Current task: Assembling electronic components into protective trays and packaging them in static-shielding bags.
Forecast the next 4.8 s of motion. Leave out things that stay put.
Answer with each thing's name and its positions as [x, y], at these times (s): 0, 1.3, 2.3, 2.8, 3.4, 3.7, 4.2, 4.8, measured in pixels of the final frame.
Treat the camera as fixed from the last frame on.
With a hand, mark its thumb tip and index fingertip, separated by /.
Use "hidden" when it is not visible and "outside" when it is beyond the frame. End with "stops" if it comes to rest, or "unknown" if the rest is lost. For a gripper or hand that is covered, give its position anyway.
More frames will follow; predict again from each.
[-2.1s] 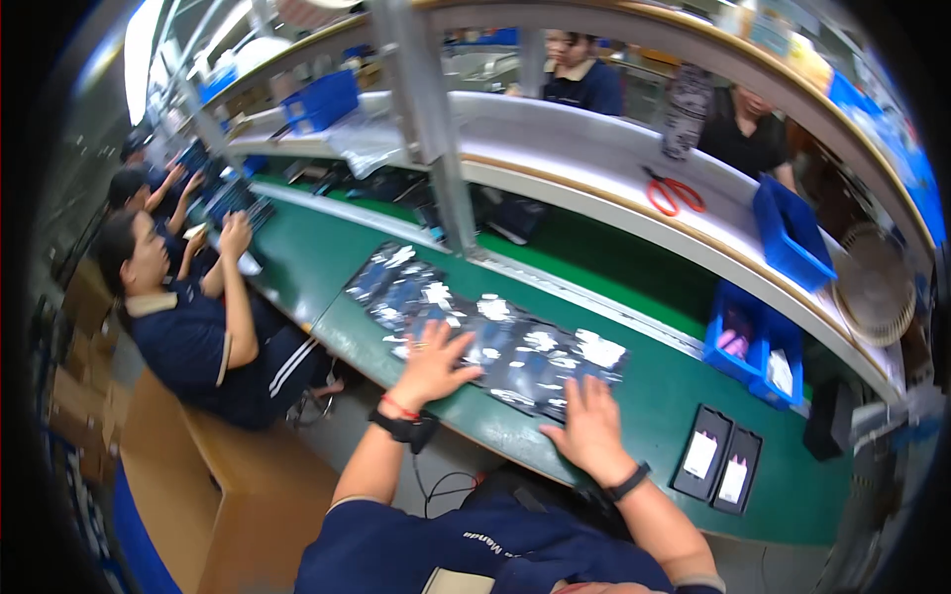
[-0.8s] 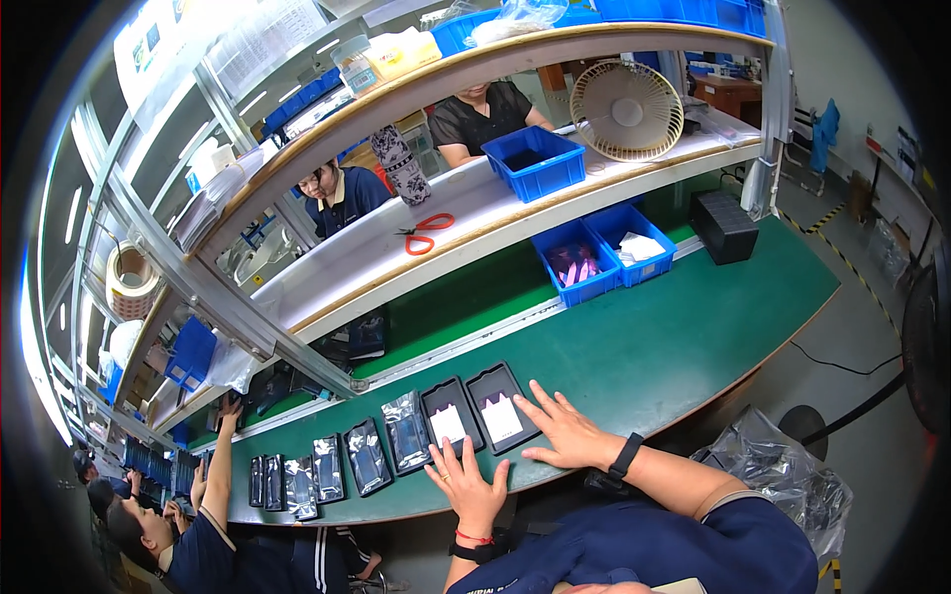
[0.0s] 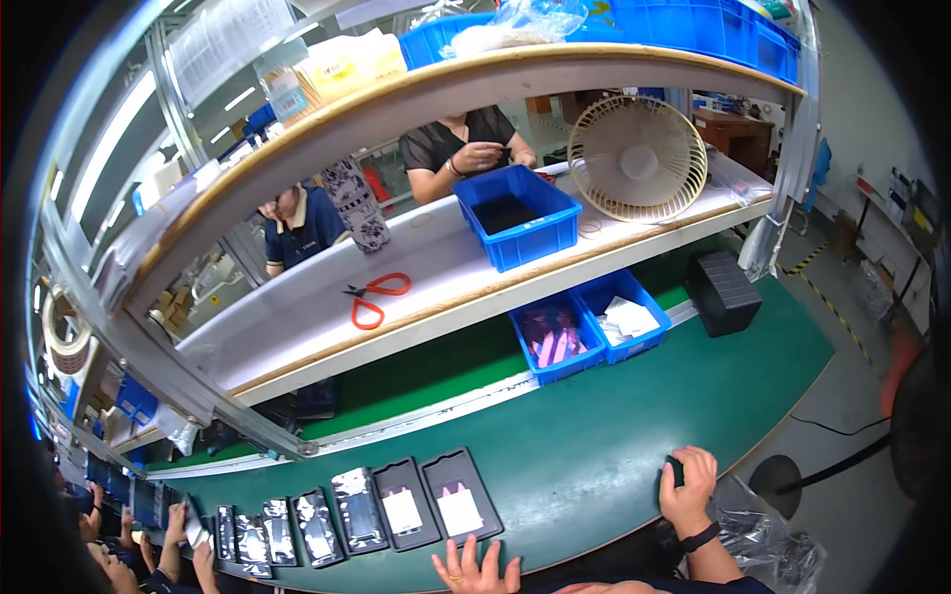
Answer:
black plastic tray: hidden hidden hidden hidden [543, 459] [484, 480] [493, 496] [493, 496]
stack of black trays: hidden hidden [671, 379] [613, 409] [663, 409] [641, 426] [592, 452] [631, 440]
left hand: [512, 562]/[498, 544] [567, 550]/[576, 533] [683, 395]/[677, 398] [624, 444]/[607, 440] [558, 458]/[545, 475] [516, 479]/[500, 489] [594, 450]/[588, 468] [634, 437]/[621, 460]
right hand: [671, 469]/[677, 456] [711, 281]/[723, 268] [732, 300]/[737, 291] [614, 417]/[631, 425] [678, 395]/[685, 408] [662, 413]/[667, 423] [611, 447]/[621, 456] [647, 433]/[650, 443]

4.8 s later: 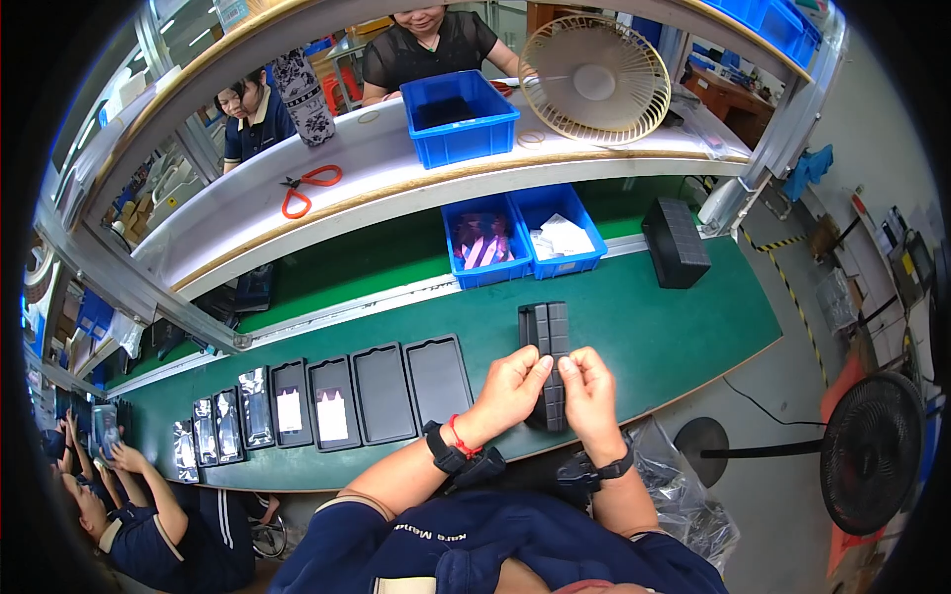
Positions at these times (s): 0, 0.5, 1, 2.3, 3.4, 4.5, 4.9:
black plastic tray: hidden hidden [564, 376] [501, 379] stops
black plastic tray: hidden hidden hidden [582, 341] [553, 366] stops
black plastic tray: hidden hidden hidden [642, 321] [606, 344] stops
stack of black trays: [545, 364] [579, 364] [666, 360] hidden hidden hidden hidden
tall stack of black trays: [675, 242] [675, 242] [675, 242] [675, 242] [668, 238] [645, 251] [669, 245]
left hand: [549, 361]/[533, 382] [572, 366]/[552, 380] [597, 384]/[579, 385] [613, 414]/[613, 383] [248, 396]/[201, 291] [670, 273]/[660, 291] [660, 270]/[648, 272]
right hand: [564, 360]/[566, 371] [594, 357]/[596, 369] [692, 360]/[685, 372] [667, 346]/[677, 319] [685, 278]/[705, 260] [675, 256]/[680, 257] [682, 242]/[685, 254]

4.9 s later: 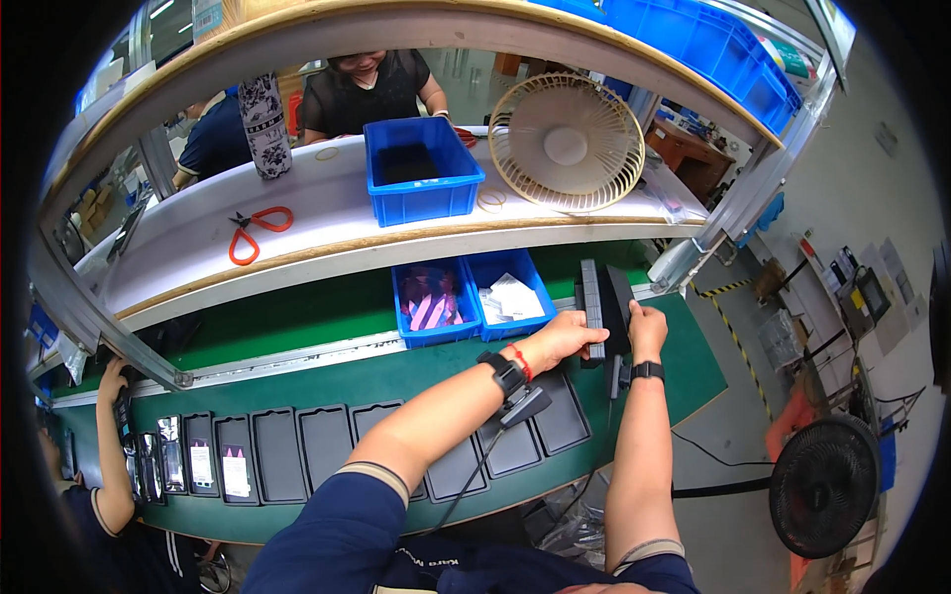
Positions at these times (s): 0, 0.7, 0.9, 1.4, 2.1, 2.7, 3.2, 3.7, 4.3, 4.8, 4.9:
black plastic tray: [327, 444] [327, 444] [327, 444] [327, 444] [327, 444] [327, 444] [305, 456] [284, 455] stops
black plastic tray: [450, 457] [450, 457] [450, 457] [450, 457] [450, 457] [445, 443] [402, 448] stops
black plastic tray: hidden [562, 351] [642, 364] [590, 395] [590, 395] [590, 395] [590, 395] [590, 395] hidden hidden hidden
black plastic tray: hidden hidden hidden hidden [629, 373] [601, 386] stops
black plastic tray: hidden hidden hidden hidden [515, 400] [686, 367] [654, 370] [636, 384] stops
stack of black trays: [591, 309] [535, 367] [506, 371] [534, 400] hidden hidden hidden hidden hidden hidden hidden
tall stack of black trays: [618, 304] [583, 283] stops
left hand: [610, 334]/[597, 335] [542, 380]/[530, 383] [513, 382]/[501, 387] [546, 415]/[535, 420] [524, 400]/[515, 411] [448, 505]/[469, 449] [336, 513]/[313, 450] [312, 503]/[273, 467] [301, 500]/[271, 474] [301, 501]/[279, 480] [301, 500]/[279, 480]
right hand: [631, 303]/[634, 313] [596, 368]/[590, 381] [664, 363]/[655, 372] [555, 407]/[553, 413] [620, 410]/[635, 382] [693, 391]/[708, 374] [662, 395]/[681, 375] [593, 355]/[610, 338] [439, 313]/[451, 279] [437, 303]/[429, 289] [437, 302]/[426, 287]

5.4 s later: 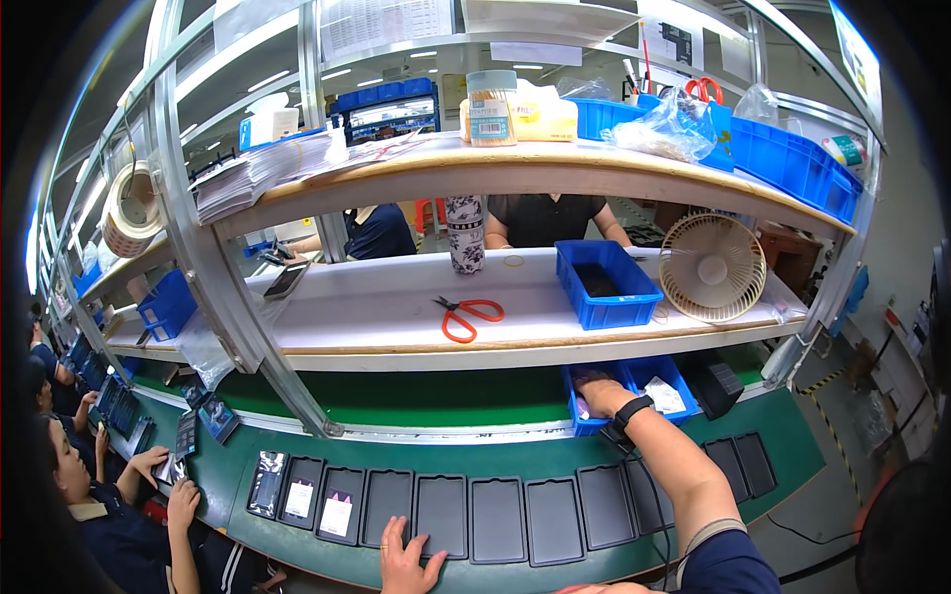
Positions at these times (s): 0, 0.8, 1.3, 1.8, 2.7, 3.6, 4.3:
bunch of pink-tabbed films: hidden hidden hidden hidden [594, 391] [474, 517] [377, 536]
right hand: [590, 402]/[576, 388] [593, 405]/[579, 388] [592, 406]/[579, 390] [591, 407]/[579, 393] [592, 397]/[591, 382] [481, 507]/[477, 486] [396, 522]/[399, 509]

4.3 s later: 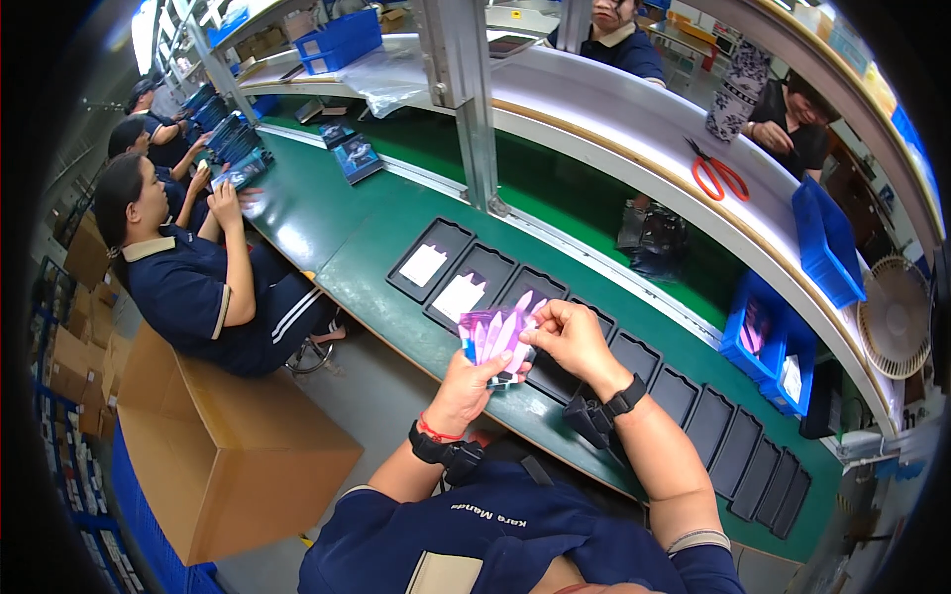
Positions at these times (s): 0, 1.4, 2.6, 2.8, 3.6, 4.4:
bunch of pink-tabbed films: [498, 339] [617, 372] [704, 414] [718, 431] [728, 430] [738, 329]
left hand: [501, 352]/[509, 338] [630, 387]/[635, 379] [709, 437]/[716, 422] [719, 448]/[729, 434] [730, 454]/[738, 438] [744, 325]/[737, 299]
right hand: [527, 333]/[536, 321] [670, 402]/[679, 395] [743, 443]/[748, 446] [746, 455]/[748, 455] [778, 478]/[789, 484] [781, 509]/[789, 511]

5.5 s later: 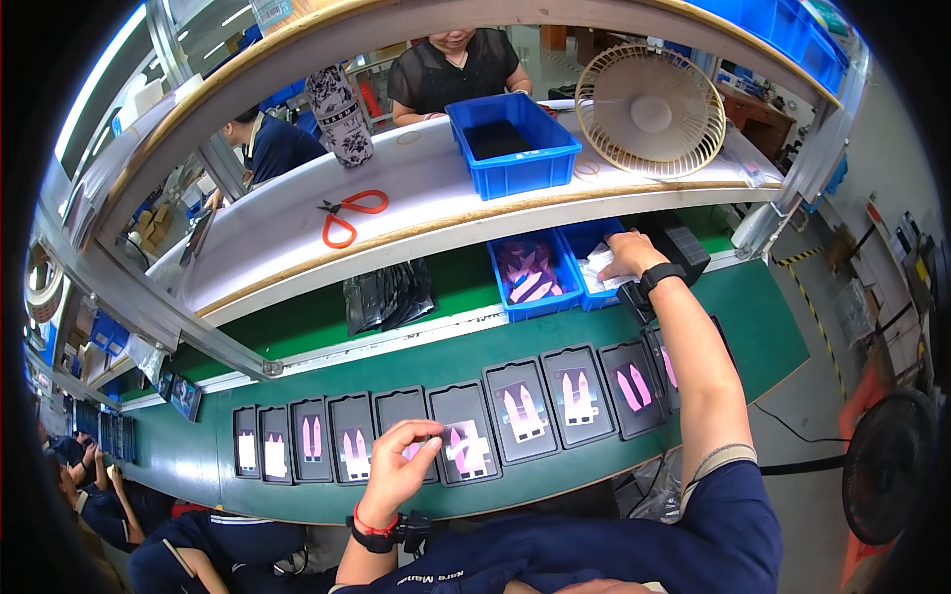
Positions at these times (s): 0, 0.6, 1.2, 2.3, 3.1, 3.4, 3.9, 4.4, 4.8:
bunch of white packets: [606, 261] [630, 250] [421, 415] [316, 472] [394, 434] [409, 427] [457, 411] [491, 402] [533, 404]
left hand: [439, 443]/[442, 431] [454, 432]/[458, 424] [423, 421]/[432, 390] [326, 469]/[321, 454] [400, 441]/[401, 423] [424, 433]/[425, 417] [469, 420]/[467, 404] [512, 412]/[514, 404] [550, 415]/[555, 408]
right hand: [604, 280]/[612, 247] [627, 257]/[631, 244] [448, 392]/[455, 382] [351, 439]/[354, 413] [426, 424]/[434, 425] [465, 431]/[477, 414] [528, 394]/[536, 380] [584, 389]/[590, 385] [592, 395]/[592, 397]

